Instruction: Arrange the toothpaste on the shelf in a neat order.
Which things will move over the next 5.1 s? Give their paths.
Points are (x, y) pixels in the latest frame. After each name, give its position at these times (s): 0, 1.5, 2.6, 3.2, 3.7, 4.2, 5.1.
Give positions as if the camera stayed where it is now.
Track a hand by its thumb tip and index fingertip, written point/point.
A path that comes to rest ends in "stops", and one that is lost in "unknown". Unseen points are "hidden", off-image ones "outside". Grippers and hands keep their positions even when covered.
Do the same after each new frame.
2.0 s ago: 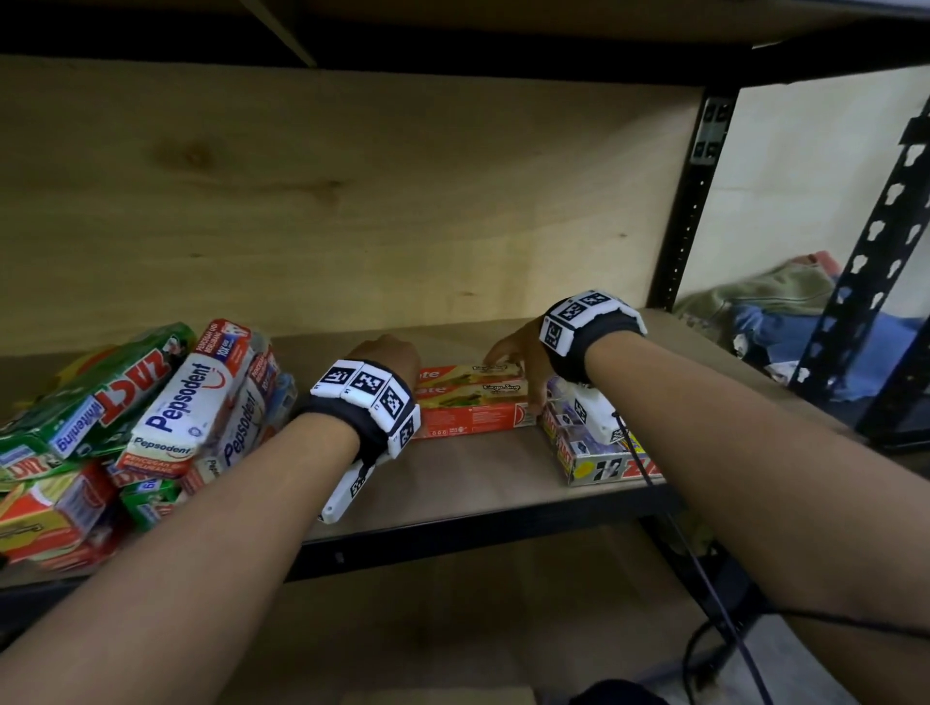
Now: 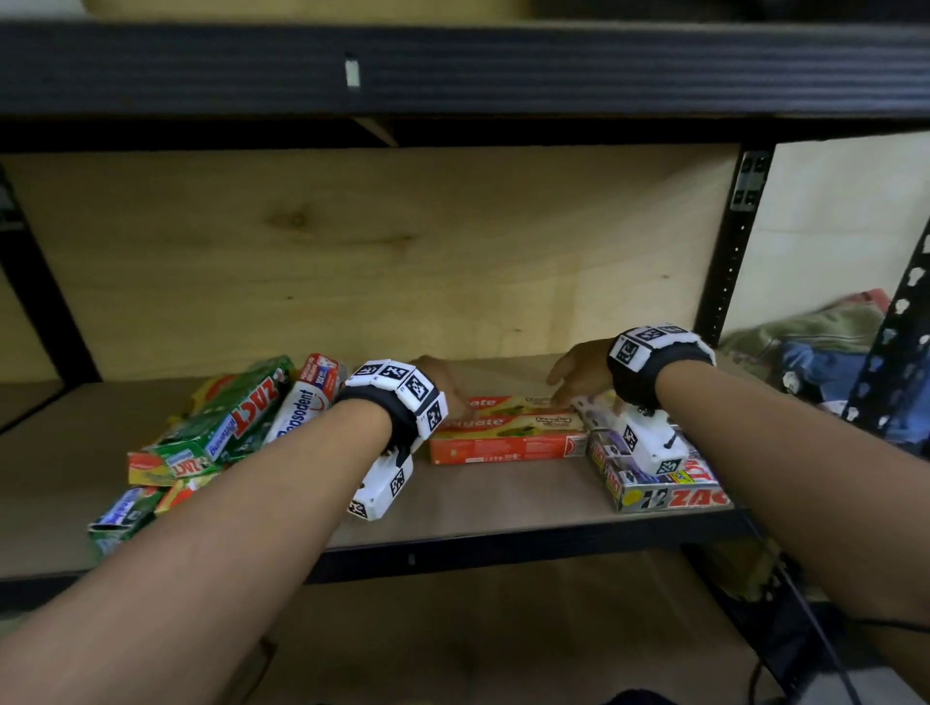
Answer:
red and yellow Colgate box: (183, 491) (183, 491) hidden hidden hidden (198, 498) (204, 456)
red and yellow Colgate box: (154, 465) (154, 465) hidden hidden hidden (150, 457) (123, 473)
green Zact box: (227, 414) (208, 441) (74, 469) (13, 553) (46, 549) stops
left hand: (476, 415)/(455, 412) (153, 473)/(165, 427) (22, 518)/(31, 492) outside/(19, 509) (19, 506)/(35, 507) (148, 416)/(155, 420) (148, 453)/(130, 452)
right hand: (549, 403)/(549, 381) (179, 413)/(220, 400) (17, 459)/(67, 444) outside/(24, 506) (93, 492)/(117, 482) (162, 467)/(211, 438) (158, 446)/(190, 437)

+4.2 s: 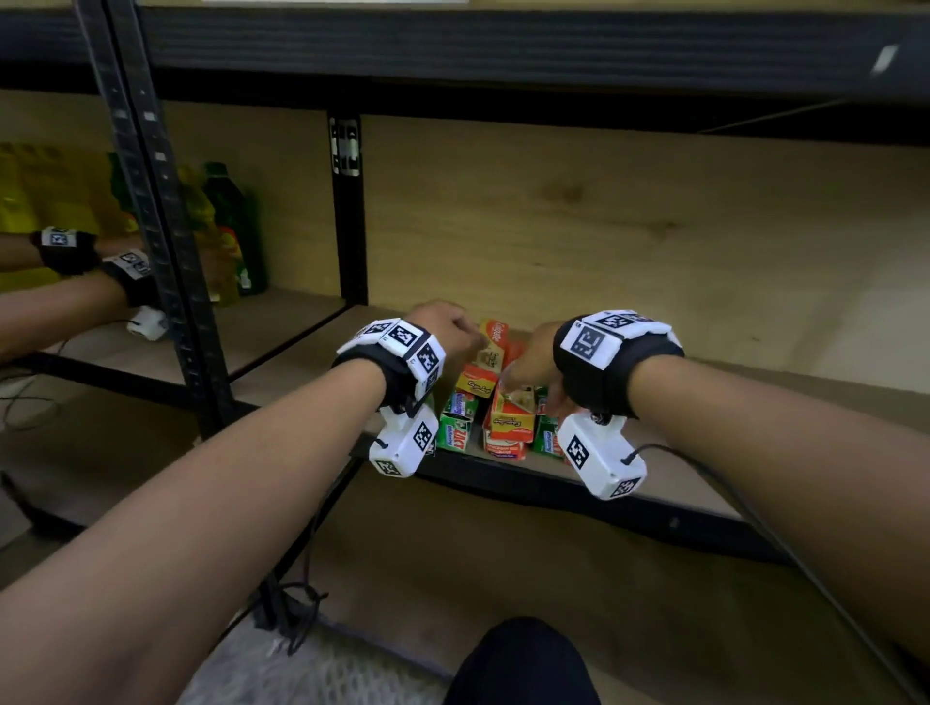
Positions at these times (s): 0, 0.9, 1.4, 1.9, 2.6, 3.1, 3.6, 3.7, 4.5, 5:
red and yellow Colgate box: (511, 411) (518, 379) (551, 332) (611, 325) (603, 344) (604, 335) (639, 337) (673, 340) (860, 470) (913, 468)
red and yellow Colgate box: (481, 369) (447, 377) (459, 363) (474, 356) (460, 371) (468, 366) (498, 343) (515, 323) (733, 270) (771, 303)
left hand: (484, 336)/(483, 341) (470, 367)/(444, 363) (476, 369)/(442, 367) (477, 356)/(464, 361) (474, 359)/(468, 346) (476, 361)/(473, 348) (492, 351)/(483, 330) (512, 336)/(494, 312) (761, 307)/(733, 294) (791, 333)/(757, 305)
right hand: (512, 378)/(530, 366) (506, 361)/(511, 361) (585, 313)/(588, 322) (698, 327)/(660, 339) (609, 337)/(605, 331) (622, 318)/(616, 328) (656, 348)/(649, 326) (686, 354)/(678, 328) (854, 474)/(826, 429) (835, 413)/(815, 412)

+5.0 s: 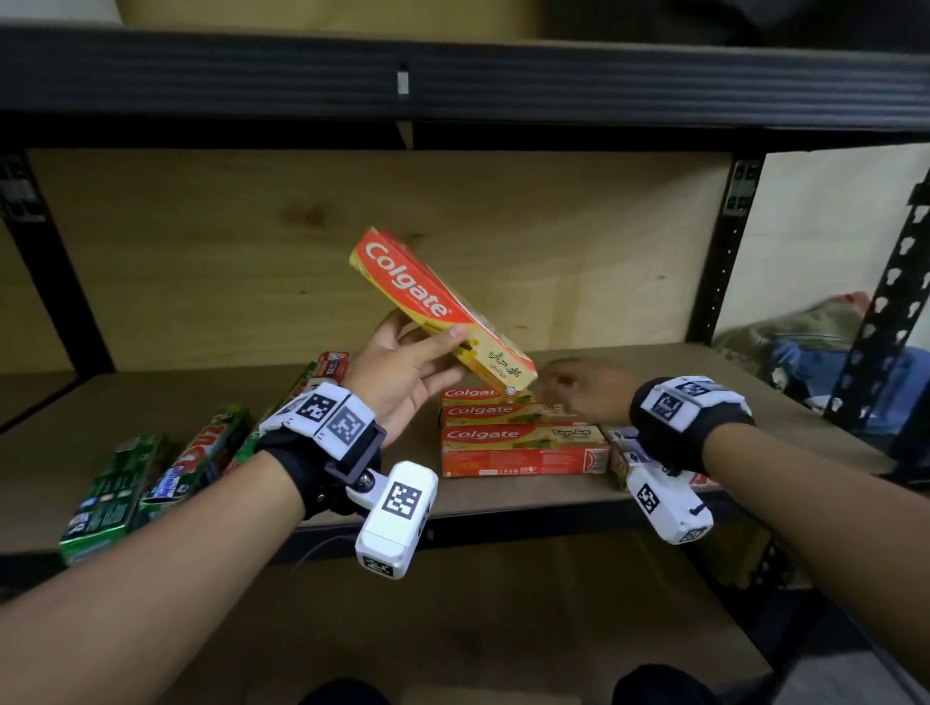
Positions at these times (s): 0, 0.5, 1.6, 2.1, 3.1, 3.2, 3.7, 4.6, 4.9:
red and yellow Colgate box: (442, 310) (475, 345) (534, 474) (535, 474) (534, 468) (531, 467) (482, 482) stops
green Zact box: (258, 444) (258, 444) (258, 444) (258, 444) (258, 444) (258, 444) (258, 444) (278, 424) (279, 422)
white and red Pepsodent box: (317, 378) (317, 378) (317, 378) (317, 378) (317, 378) (317, 378) (317, 378) (321, 405) (335, 402)
left hand: (462, 335)/(447, 310) (471, 347)/(453, 320) (468, 487)/(467, 454) (482, 498)/(480, 463) (484, 488)/(477, 458) (483, 482)/(476, 454) (333, 372)/(328, 369) (305, 407)/(270, 417) (307, 414)/(279, 419)
right hand: (538, 392)/(529, 394) (545, 390)/(538, 367) (610, 489)/(591, 442) (611, 485)/(580, 445) (610, 482)/(582, 445) (604, 478)/(580, 446) (415, 404)/(431, 401) (312, 413)/(320, 419) (330, 408)/(332, 417)

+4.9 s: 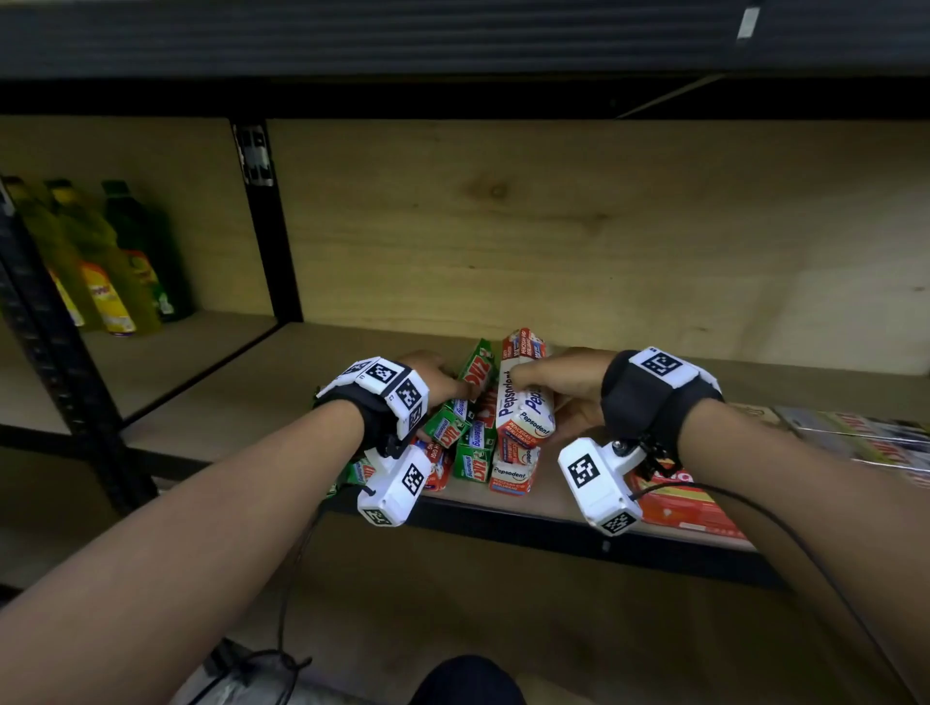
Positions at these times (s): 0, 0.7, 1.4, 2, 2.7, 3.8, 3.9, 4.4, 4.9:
green Zact box: (459, 395) (339, 359) (306, 400) (322, 388) (269, 428) stops
white and red Pepsodent box: (525, 387) (422, 370) (354, 393) (354, 412) stops
green Zact box: (474, 455) (474, 455) (474, 455) (474, 455) (474, 455) (483, 416) (486, 405) (411, 375) (400, 379)
white and red Pepsodent box: (517, 449) hidden hidden hidden (517, 405) (578, 433) (577, 436) (568, 443) (557, 448)
left hand: (488, 393)/(454, 391) (365, 364)/(347, 333) (322, 381)/(309, 367) (355, 370)/(334, 367) (474, 415)/(461, 408) (501, 428)/(464, 417) (499, 421)/(461, 406) (435, 385)/(391, 385) (411, 378)/(386, 378)
right hand: (517, 392)/(515, 401) (411, 376)/(419, 378) (341, 396)/(346, 398) (406, 374)/(416, 381) (489, 397)/(524, 403) (556, 421)/(567, 432) (554, 423)/(565, 432) (543, 437)/(553, 435) (536, 441)/(558, 402)

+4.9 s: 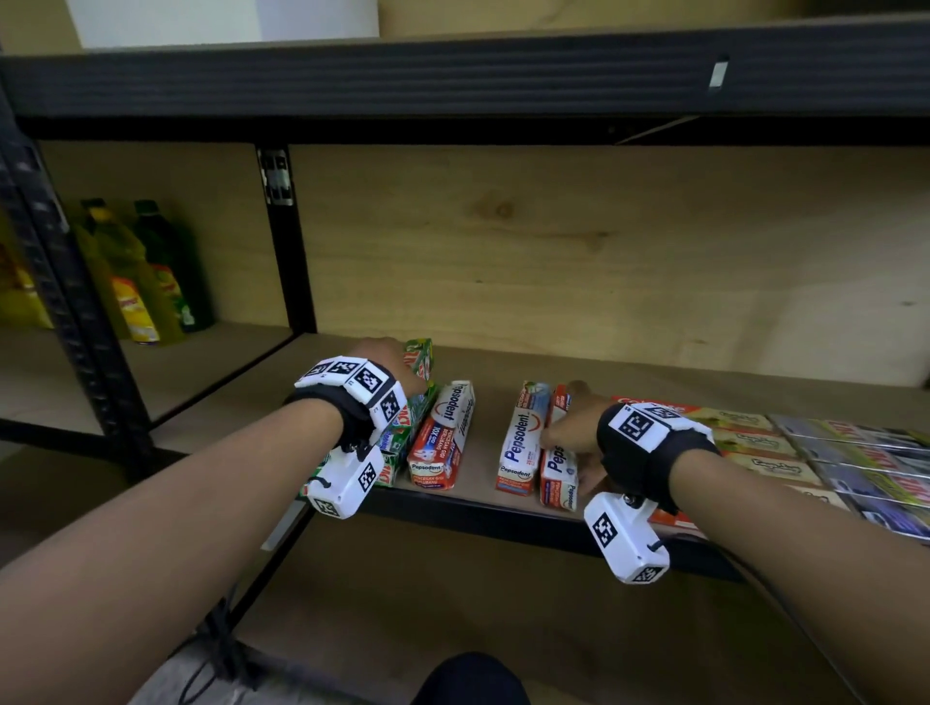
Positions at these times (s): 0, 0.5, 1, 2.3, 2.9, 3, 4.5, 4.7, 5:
green Zact box: (411, 385) (432, 378) (451, 371) stops
white and red Pepsodent box: (559, 451) (560, 461) (560, 459) (596, 362) (674, 439) (677, 443) hidden (535, 408) (566, 402)
white, red and blue Pepsodent box: (523, 436) (523, 436) (536, 436) (536, 428) (541, 426) (542, 427) (469, 356) (479, 346) (539, 349)
left hand: (422, 383)/(398, 383) (481, 392)/(472, 386) (521, 440)/(501, 429) (532, 417)/(489, 427) (539, 455)/(512, 420) (537, 457)/(512, 418) (477, 369)/(455, 329) (488, 359)/(476, 331) (525, 368)/(520, 329)
right hand: (540, 443)/(561, 408) (590, 440)/(542, 430) (588, 455)/(545, 437) (591, 353)/(577, 338) (667, 429)/(631, 395) (671, 433)/(631, 403) unknown

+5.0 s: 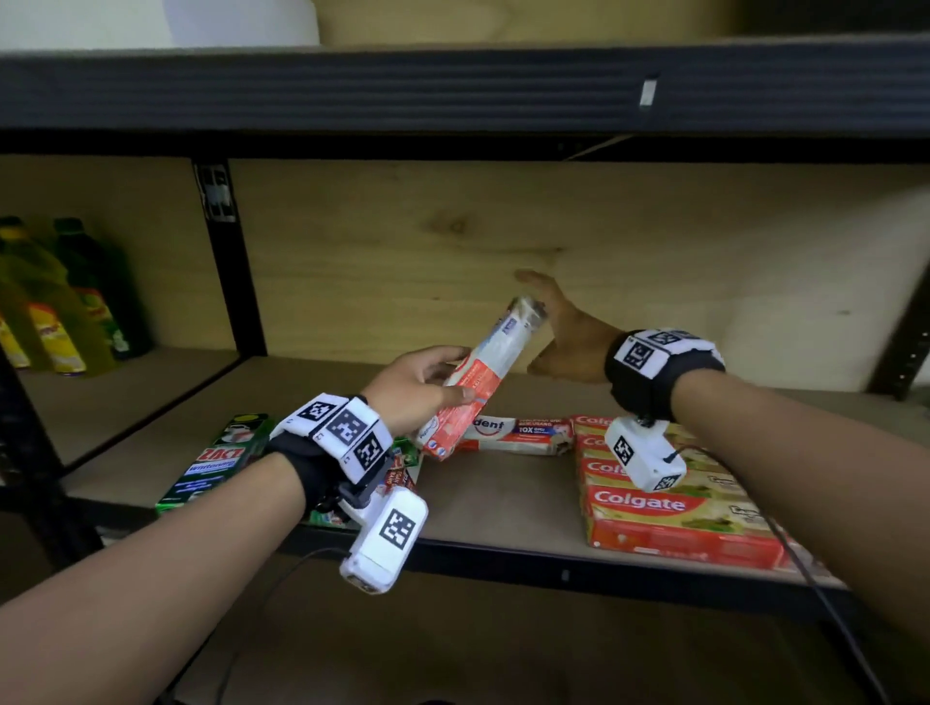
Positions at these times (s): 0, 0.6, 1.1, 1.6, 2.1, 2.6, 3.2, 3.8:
green Zact box: (400, 397) (400, 397) (400, 397) (400, 397) (400, 397) (400, 397) (400, 397) (387, 430)
white, red and blue Pepsodent box: (481, 376) (505, 442) (506, 450) (512, 453) (516, 451) (516, 453) (454, 458) (454, 458)
left hand: (474, 394)/(469, 352) (464, 451)/(489, 387) (455, 449)/(485, 426) (456, 444)/(479, 417) (477, 427)/(476, 422) (491, 432)/(471, 432) (401, 404)/(409, 397) (295, 440)/(282, 433)
right hand: (529, 368)/(520, 278) (559, 470)/(554, 428) (545, 472)/(539, 429) (555, 469)/(535, 417) (562, 446)/(546, 415) (562, 467)/(544, 427) (477, 435)/(469, 432) (358, 420)/(394, 409)

